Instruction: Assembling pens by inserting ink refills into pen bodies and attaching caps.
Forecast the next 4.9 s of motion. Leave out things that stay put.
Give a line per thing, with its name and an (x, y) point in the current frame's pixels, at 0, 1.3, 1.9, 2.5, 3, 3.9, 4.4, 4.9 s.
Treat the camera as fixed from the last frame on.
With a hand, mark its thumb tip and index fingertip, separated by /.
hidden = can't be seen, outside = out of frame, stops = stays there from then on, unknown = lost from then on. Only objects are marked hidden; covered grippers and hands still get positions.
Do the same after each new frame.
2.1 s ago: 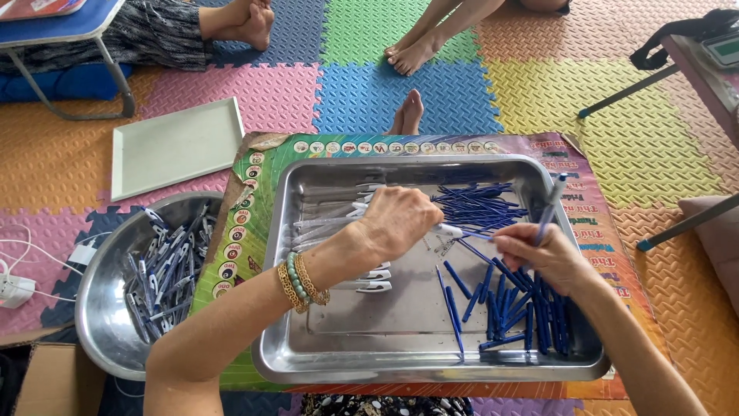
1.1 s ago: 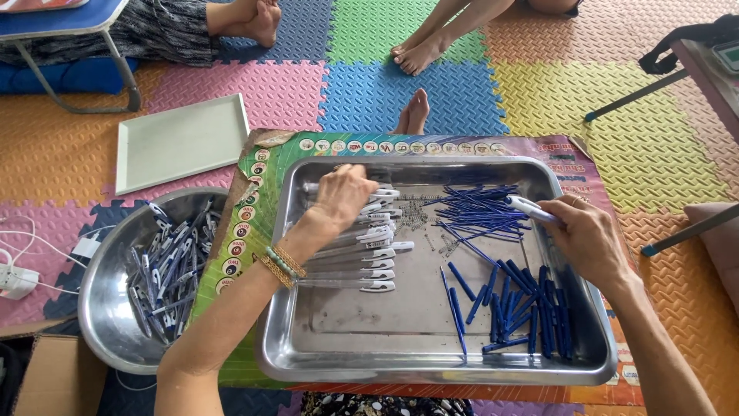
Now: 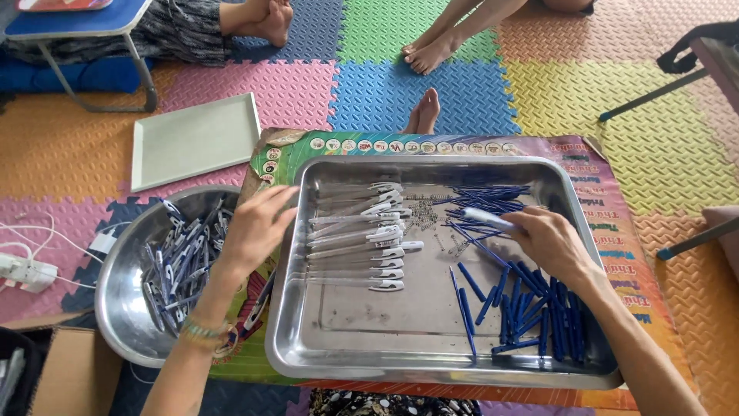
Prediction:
white and blue pen: (494, 221) (466, 244) (538, 244) (531, 271) (529, 271) (499, 216) (549, 279) (540, 273)
clear pen barrel with white clip: hidden (390, 238) (420, 281) (426, 284) (429, 287) (424, 297) (436, 289) (437, 284)
left hand: (294, 208)/(299, 189) (375, 244)/(362, 222) (422, 291)/(440, 265) (427, 291)/(445, 263) (433, 292)/(449, 261) (429, 295)/(447, 276) (432, 289)/(448, 265) (436, 291)/(451, 266)
right hand: (512, 230)/(502, 218) (440, 274)/(425, 259) (507, 249)/(480, 242) (455, 280)/(469, 265) (453, 278)/(466, 269) (479, 235)/(457, 231) (484, 270)/(471, 270) (456, 278)/(467, 267)

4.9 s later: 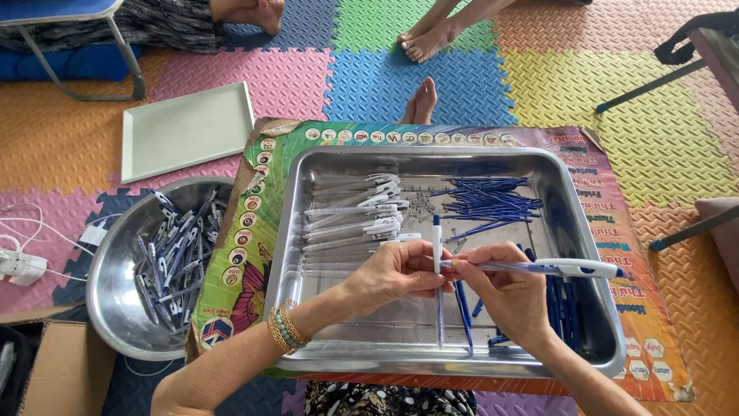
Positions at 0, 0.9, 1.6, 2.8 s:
white and blue pen: (543, 267) (549, 243) (492, 302) (481, 262)
clear pen barrel with white clip: (439, 277) (426, 287) (414, 326) (346, 255)
left hand: (438, 285)/(453, 259) (435, 286)/(454, 266) (423, 323)/(446, 321) (359, 249)/(363, 252)
right hand: (459, 272)/(469, 261) (502, 240)/(484, 232) (474, 290)/(476, 304) (509, 269)/(491, 254)

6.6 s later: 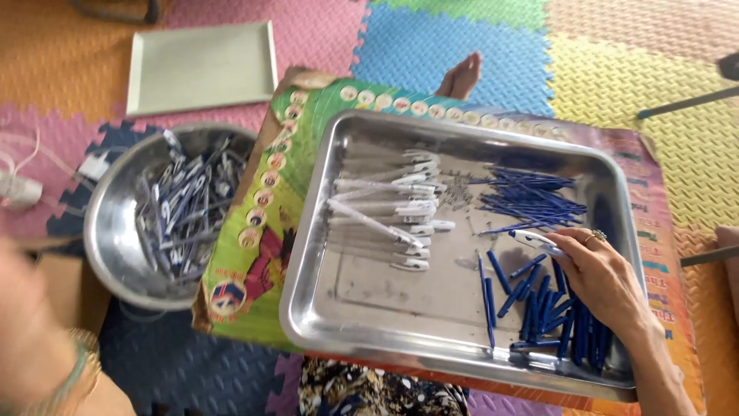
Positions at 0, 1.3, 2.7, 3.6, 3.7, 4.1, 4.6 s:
white and blue pen: (543, 244) (574, 214) (599, 246) (583, 255) (574, 255) (529, 248) (514, 246)
bunch of white and blue pens: hidden (192, 246) (126, 176) (300, 234) stops
clear pen barrel with white clip: hidden hidden hidden (254, 295) (254, 295) (213, 322) (340, 336)
left hand: (13, 229)/(19, 201) (210, 264)/(192, 228) (139, 206)/(136, 150) (290, 265)/(266, 207) (263, 300)/(260, 246) (233, 322)/(233, 306) (326, 324)/(342, 292)
right hand: (559, 258)/(548, 233) (562, 214)/(558, 201) (586, 254)/(580, 246) (584, 270)/(579, 242) (575, 270)/(570, 240) (549, 268)/(537, 244) (537, 260)/(528, 245)

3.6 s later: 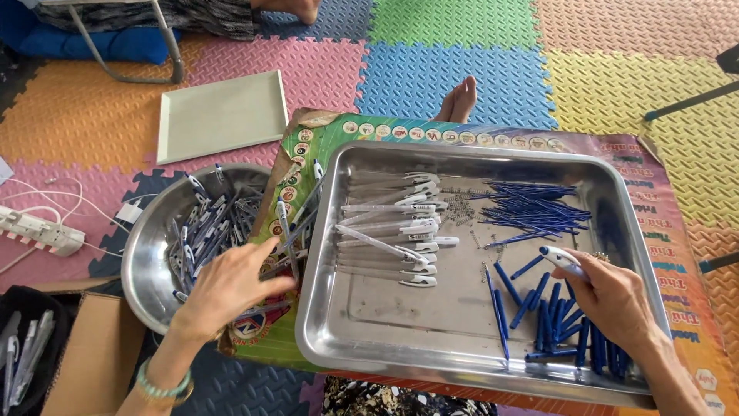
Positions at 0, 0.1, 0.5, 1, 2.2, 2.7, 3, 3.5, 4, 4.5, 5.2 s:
white and blue pen: (566, 263) (557, 264) (514, 260) (500, 259) (524, 229) (582, 220) (578, 263) (560, 271) (545, 296) (531, 214) (628, 173)
clear pen barrel with white clip: (260, 310) (260, 310) (224, 337) (318, 332) (443, 272) (443, 290) (446, 285) (449, 282) (447, 284) (441, 290) (418, 281)
left hand: (292, 284)/(271, 235) (269, 318)/(266, 269) (242, 339)/(243, 324) (311, 326)/(325, 297) (404, 305)/(436, 265) (457, 280)/(469, 270) (454, 282)/(468, 267) (456, 286)/(466, 261) (457, 283)/(463, 261) (455, 289)/(468, 271) (428, 285)/(446, 261)
right hand: (568, 278)/(559, 251) (560, 278)/(551, 250) (534, 278)/(521, 255) (523, 271)/(514, 258) (518, 262)/(499, 261) (555, 225)/(516, 236) (495, 271)/(497, 266) (481, 272)/(484, 265) (466, 273)/(472, 276) (496, 247)/(482, 240) (601, 184)/(596, 192)

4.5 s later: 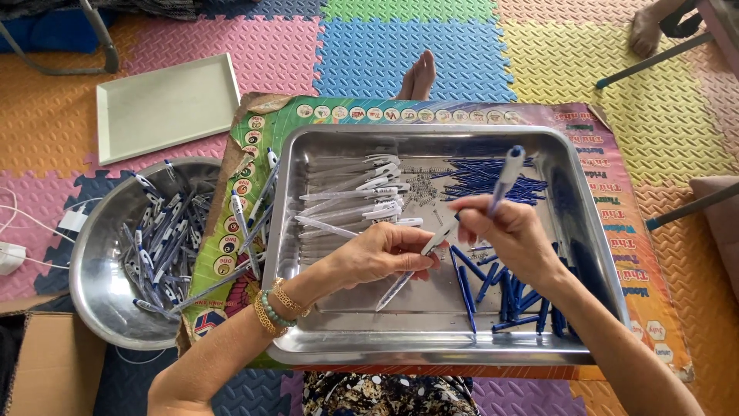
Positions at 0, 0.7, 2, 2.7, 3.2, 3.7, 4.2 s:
white and blue pen: (505, 183) (602, 138) (532, 235) (529, 235) (534, 235) (534, 234) (542, 205)
clear pen barrel with white clip: (416, 263) (392, 255) (400, 158) (344, 219) (342, 228) (342, 228) hidden
clear pen barrel with white clip: hidden hidden hidden hidden (263, 187) (264, 174) (335, 177)
thin blue ink refill: hidden (513, 182) (493, 186) hidden hidden hidden hidden
left hand: (429, 262)/(442, 244) (401, 259)/(420, 234) (426, 174)/(424, 175) (344, 235)/(349, 223) (258, 226)/(250, 202) (260, 179)/(260, 169) (358, 196)/(350, 179)
right hand: (469, 218)/(456, 211) (574, 150)/(570, 159) (530, 258)/(529, 250) (528, 261)/(525, 250) (531, 260)/(527, 249) (530, 260)/(527, 250) (523, 236)/(496, 230)

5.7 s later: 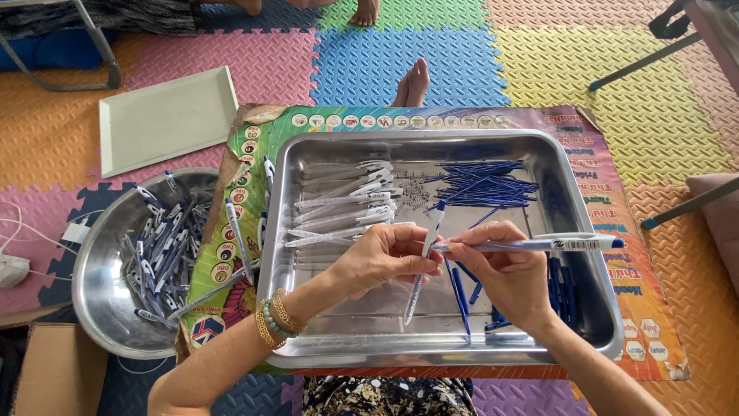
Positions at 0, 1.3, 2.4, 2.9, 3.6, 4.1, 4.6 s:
white and blue pen: (537, 244) (482, 173) (604, 171) (583, 149) (530, 162) hidden hidden
clear pen barrel with white clip: (424, 262) (421, 268) (421, 209) (426, 204) (356, 274) (352, 279) (352, 279)
white and blue pen: (239, 240) (239, 240) (239, 240) (239, 240) (239, 240) (235, 235) (224, 205)
thin blue ink refill: hidden hidden (500, 244) (507, 189) hidden hidden hidden
left hand: (433, 265)/(440, 242) (434, 269)/(443, 249) (432, 218)/(435, 202) (431, 211)/(438, 202) (359, 279)/(366, 263) (254, 231)/(244, 200) (235, 234)/(232, 203)
right hand: (458, 250)/(461, 242) (464, 205)/(460, 222) (574, 205)/(576, 217) (550, 173)/(541, 176) (520, 181)/(513, 181) unknown

